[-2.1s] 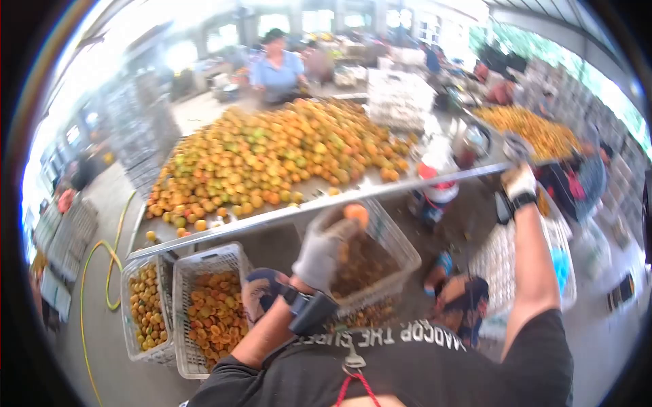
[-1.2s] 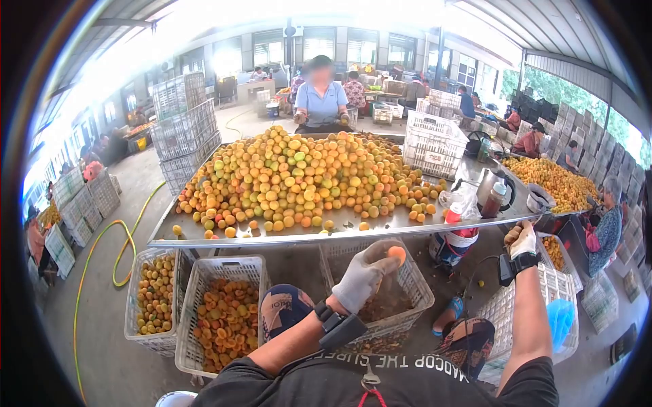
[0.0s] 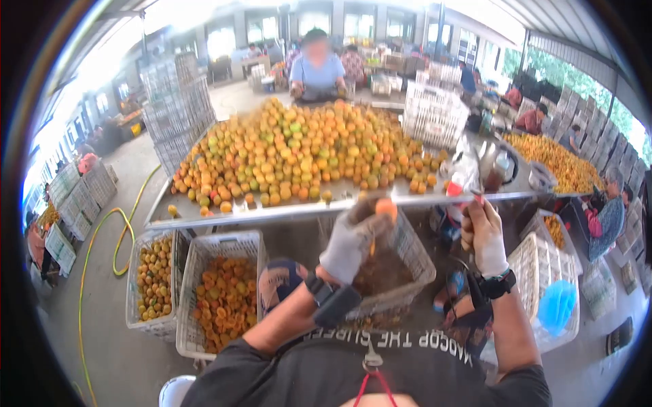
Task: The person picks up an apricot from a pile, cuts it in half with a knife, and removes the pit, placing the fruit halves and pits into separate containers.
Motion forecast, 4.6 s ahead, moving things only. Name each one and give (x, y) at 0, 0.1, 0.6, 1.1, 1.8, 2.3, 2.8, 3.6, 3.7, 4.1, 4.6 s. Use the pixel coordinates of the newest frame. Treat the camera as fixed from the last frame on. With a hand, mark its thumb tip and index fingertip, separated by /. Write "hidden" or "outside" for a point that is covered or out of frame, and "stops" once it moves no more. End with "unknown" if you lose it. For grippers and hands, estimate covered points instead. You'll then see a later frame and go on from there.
orange apricot: (386, 209) (385, 207) (390, 205) (390, 202) (390, 204) (396, 208) (402, 208) (399, 207) (395, 205) (383, 197) hidden
curved knife with red handle: (478, 195) (456, 212) (415, 236) (416, 236) (415, 238) (413, 240) (415, 237) (410, 222) (403, 221) (401, 184) (366, 182)
left hand: (386, 219)/(387, 203) (387, 218)/(386, 197) (397, 220)/(393, 194) (394, 215)/(392, 189) (394, 216)/(393, 193) (402, 220)/(399, 197) (403, 212)/(407, 200) (395, 202)/(404, 203) (393, 200)/(400, 199) (377, 192)/(384, 189) (361, 196)/(366, 189)
right hand: (475, 199)/(467, 210) (451, 220)/(445, 230) (411, 249)/(414, 258) (412, 248)/(416, 256) (411, 253)/(410, 262) (408, 253)/(405, 265) (415, 249)/(411, 254) (407, 238)/(405, 237) (404, 235)/(402, 234) (393, 189)/(397, 191) (362, 185)/(365, 190)

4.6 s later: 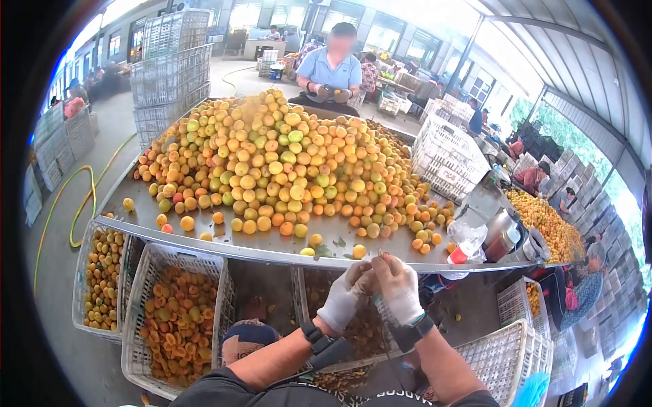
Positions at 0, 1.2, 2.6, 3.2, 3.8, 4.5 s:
curved knife with red handle: (381, 256) (390, 260) (374, 266) (355, 287) (359, 295) (370, 312)
left hand: (373, 278)/(378, 264) (381, 285)/(386, 287) (365, 280)/(378, 275) (368, 307)/(377, 304) (368, 293)/(379, 297) (380, 298)/(388, 294)
right hand: (376, 261)/(376, 265) (381, 265)/(383, 263) (365, 274)/(373, 278) (357, 295)/(367, 294) (365, 298)/(375, 296) (380, 318)/(389, 304)

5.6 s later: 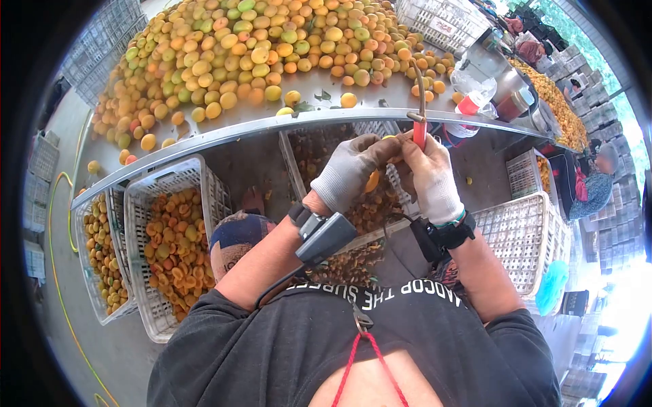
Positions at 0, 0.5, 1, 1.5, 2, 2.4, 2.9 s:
orange apricot: (389, 143) (394, 148) (383, 141) (383, 139) (389, 142) (371, 134) (370, 205)
curved knife with red handle: (419, 118) (427, 120) (490, 114) (483, 150) (477, 141) (478, 150) (424, 188)
left hand: (390, 138)/(399, 145) (386, 139)/(398, 141) (391, 147)/(399, 132) (395, 148)/(400, 138) (399, 148)/(408, 143) (358, 116)/(388, 128) (364, 166)/(377, 166)
right hand: (404, 140)/(393, 141) (407, 140)/(400, 146) (466, 107)/(445, 113) (434, 121)/(423, 134) (448, 116)/(433, 139) (438, 124)/(427, 130) (380, 184)/(369, 172)

